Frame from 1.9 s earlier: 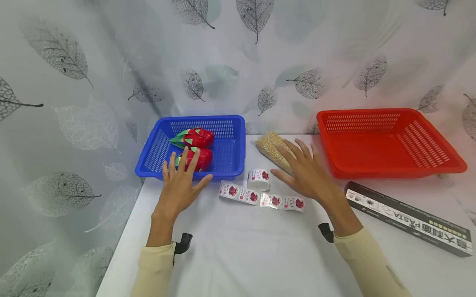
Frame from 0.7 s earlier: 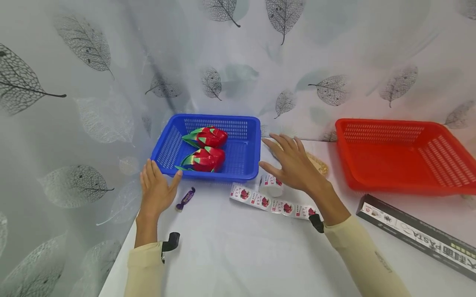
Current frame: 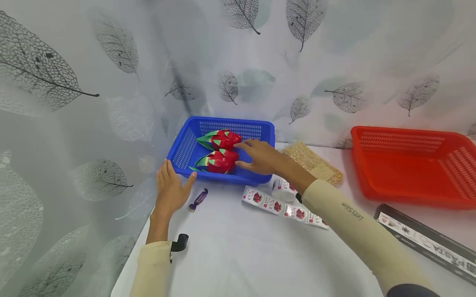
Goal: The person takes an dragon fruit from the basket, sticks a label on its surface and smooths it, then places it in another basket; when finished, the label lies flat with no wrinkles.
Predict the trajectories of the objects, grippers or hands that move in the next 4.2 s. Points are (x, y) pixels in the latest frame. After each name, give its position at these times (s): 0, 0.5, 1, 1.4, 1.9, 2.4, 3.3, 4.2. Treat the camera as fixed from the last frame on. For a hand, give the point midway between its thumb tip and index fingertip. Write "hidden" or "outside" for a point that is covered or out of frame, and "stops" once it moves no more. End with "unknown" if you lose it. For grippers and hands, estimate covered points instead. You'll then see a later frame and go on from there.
right hand: (236, 155) (219, 159) (217, 163) (216, 163) (216, 164) (217, 163) (218, 162) (223, 161)

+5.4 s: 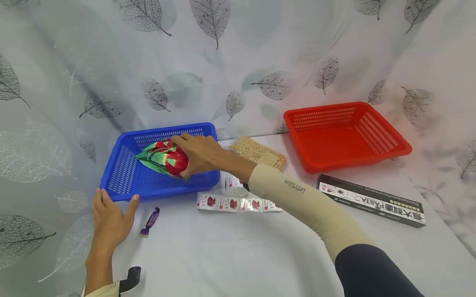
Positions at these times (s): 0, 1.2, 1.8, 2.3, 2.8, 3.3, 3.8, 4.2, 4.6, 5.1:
red and green dragon fruit: (169, 161) (232, 226) (240, 240) (241, 242) (242, 242) (248, 238) stops
right hand: (177, 162) (240, 227) (250, 241) (250, 243) (251, 244) (271, 200) (270, 205) stops

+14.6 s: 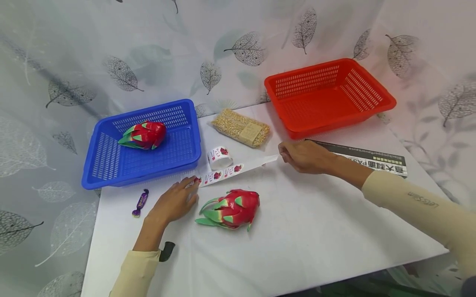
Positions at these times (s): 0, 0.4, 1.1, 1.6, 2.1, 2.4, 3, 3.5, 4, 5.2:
white dragon fruit label: (271, 158) (277, 154) (269, 142) (248, 156) (238, 166) (236, 178) (234, 198) (236, 198) (235, 196) (234, 203)
right hand: (286, 155) (293, 150) (273, 154) (247, 163) (238, 169) (239, 178) (231, 192) (236, 194) (235, 190) (237, 199)

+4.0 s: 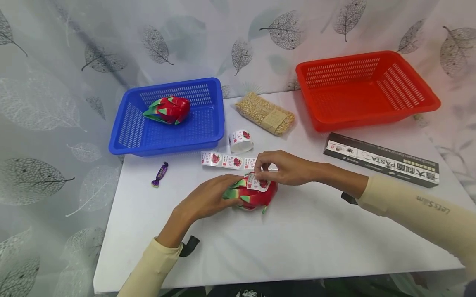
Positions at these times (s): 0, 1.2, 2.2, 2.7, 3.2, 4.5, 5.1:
right hand: (259, 176) (259, 186) (251, 175) (263, 172) (243, 177) (254, 182) (252, 184)

